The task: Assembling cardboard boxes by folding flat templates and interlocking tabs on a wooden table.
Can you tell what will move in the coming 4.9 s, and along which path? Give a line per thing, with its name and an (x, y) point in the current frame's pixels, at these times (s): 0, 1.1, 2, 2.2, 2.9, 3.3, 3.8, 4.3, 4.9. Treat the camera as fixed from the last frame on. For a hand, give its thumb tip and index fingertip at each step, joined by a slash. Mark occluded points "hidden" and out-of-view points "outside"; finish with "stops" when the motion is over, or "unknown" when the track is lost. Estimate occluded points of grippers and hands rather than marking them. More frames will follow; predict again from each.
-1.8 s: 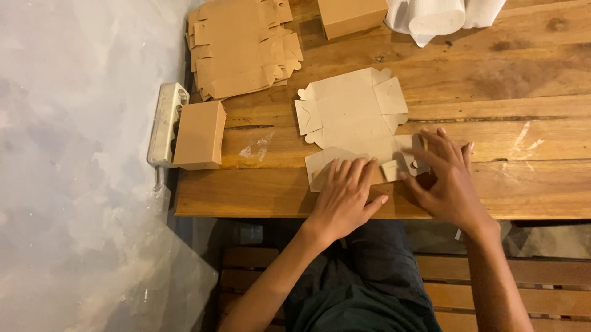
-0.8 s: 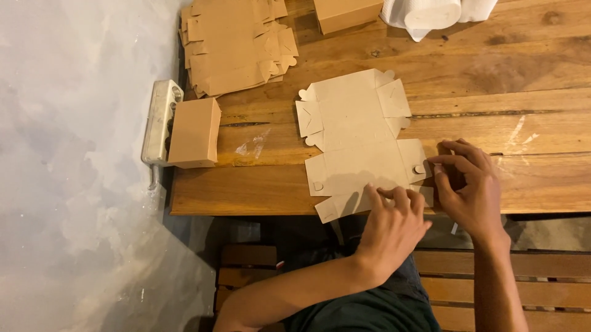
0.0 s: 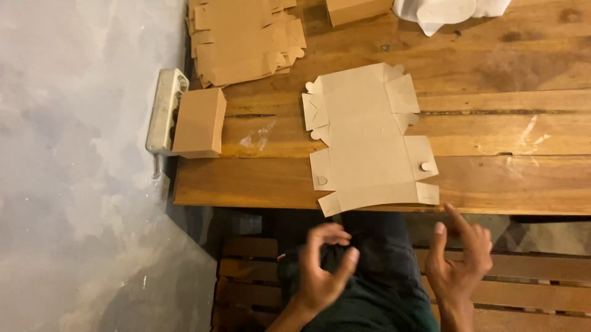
left hand: (354, 252)/(341, 230) (388, 195)/(372, 183) (379, 191)/(393, 161) (386, 191)/(388, 168) (396, 199)/(386, 171) (401, 209)/(382, 175) stops
right hand: (442, 223)/(448, 206) (420, 180)/(422, 189) (407, 174)/(403, 151) (427, 172)/(417, 147) (407, 178)/(433, 110) (402, 140)/(438, 80) (402, 158)/(433, 96) (402, 173)/(438, 110) (399, 139)/(430, 87)

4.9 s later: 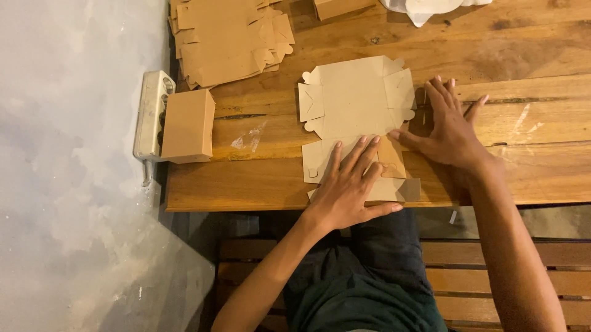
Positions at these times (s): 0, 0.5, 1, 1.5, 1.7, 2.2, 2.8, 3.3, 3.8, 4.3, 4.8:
left hand: (399, 209)/(378, 172) (398, 209)/(378, 169) (399, 210)/(377, 172) (398, 210)/(378, 172) (397, 211)/(379, 170) (320, 196)/(301, 147) (321, 169)/(325, 147) (328, 156)/(323, 129) (336, 172)/(328, 127) (331, 151)/(328, 120) (333, 186)/(327, 124)
right hand: (394, 136)/(423, 82) (404, 176)/(431, 111) (397, 146)/(426, 86) (399, 158)/(425, 99) (406, 178)/(425, 108) (392, 165)/(413, 109) (373, 149)/(353, 133) (361, 162)/(342, 157) (363, 159)/(342, 156) (368, 164)/(342, 158) (367, 164)/(342, 159)

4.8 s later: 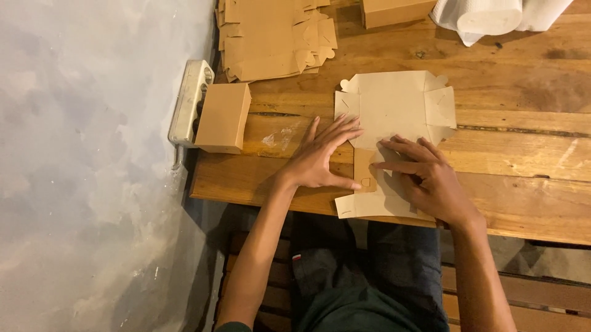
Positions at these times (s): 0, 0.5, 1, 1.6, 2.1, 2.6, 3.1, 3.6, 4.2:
left hand: (362, 194)/(363, 132) (360, 155)/(362, 125) (364, 184)/(361, 131) (359, 156)/(360, 131) (364, 185)/(363, 135) (363, 177)/(363, 135) (357, 152)/(360, 135) (362, 189)/(365, 139) (361, 159)/(365, 142)
right hand: (400, 177)/(375, 169) (400, 176)/(374, 167) (403, 175)/(375, 169) (400, 176)/(375, 168) (400, 176)/(376, 169) (401, 175)/(376, 168) (400, 176)/(375, 168) (403, 177)/(377, 168) (470, 174)/(439, 157)

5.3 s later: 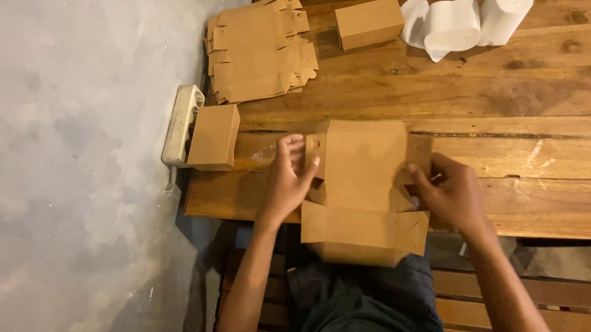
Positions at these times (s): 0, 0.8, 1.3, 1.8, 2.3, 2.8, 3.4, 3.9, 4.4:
left hand: (321, 159)/(301, 138) (387, 206)/(374, 164) (389, 201)/(383, 166) (398, 217)/(394, 156) (405, 213)/(387, 168) (406, 212)/(388, 169) (399, 196)/(390, 168) (376, 188)/(388, 168) (376, 191)/(384, 172)
right hand: (410, 170)/(411, 171) (426, 167)/(414, 152) (424, 168)/(424, 147) (400, 183)/(415, 137) (399, 183)/(416, 137) (397, 147)/(414, 112) (396, 183)/(410, 141) (397, 172)/(418, 128) (390, 151)/(422, 112)

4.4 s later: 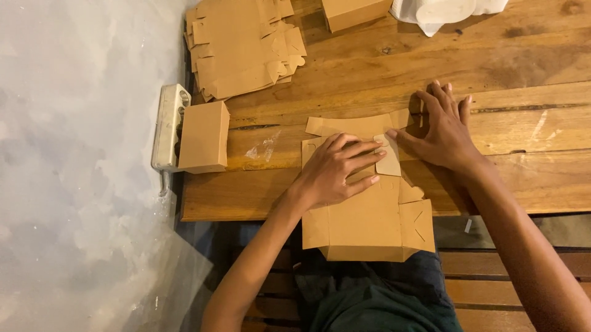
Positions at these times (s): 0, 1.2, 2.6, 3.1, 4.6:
left hand: (376, 181)/(382, 160) (379, 180)/(380, 142) (375, 176)/(377, 146) (338, 143)/(335, 131) (324, 139)/(316, 101)
right hand: (388, 138)/(418, 93) (389, 137)/(423, 86) (390, 135)/(418, 89) (394, 172)/(409, 115) (360, 160)/(335, 154)

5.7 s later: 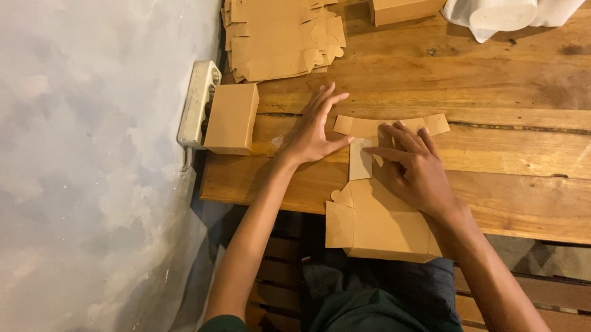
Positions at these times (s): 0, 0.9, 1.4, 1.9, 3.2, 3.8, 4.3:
left hand: (355, 143)/(348, 96) (358, 177)/(354, 115) (356, 139)/(350, 98) (354, 169)/(348, 112) (354, 145)/(344, 102) (355, 181)/(345, 127) (357, 154)/(345, 106)
right hand: (392, 164)/(368, 154) (390, 163)/(368, 153) (391, 165)/(369, 154) (391, 164)/(369, 153) (391, 163)/(368, 153) (394, 166)/(368, 154) (400, 153)/(385, 143)

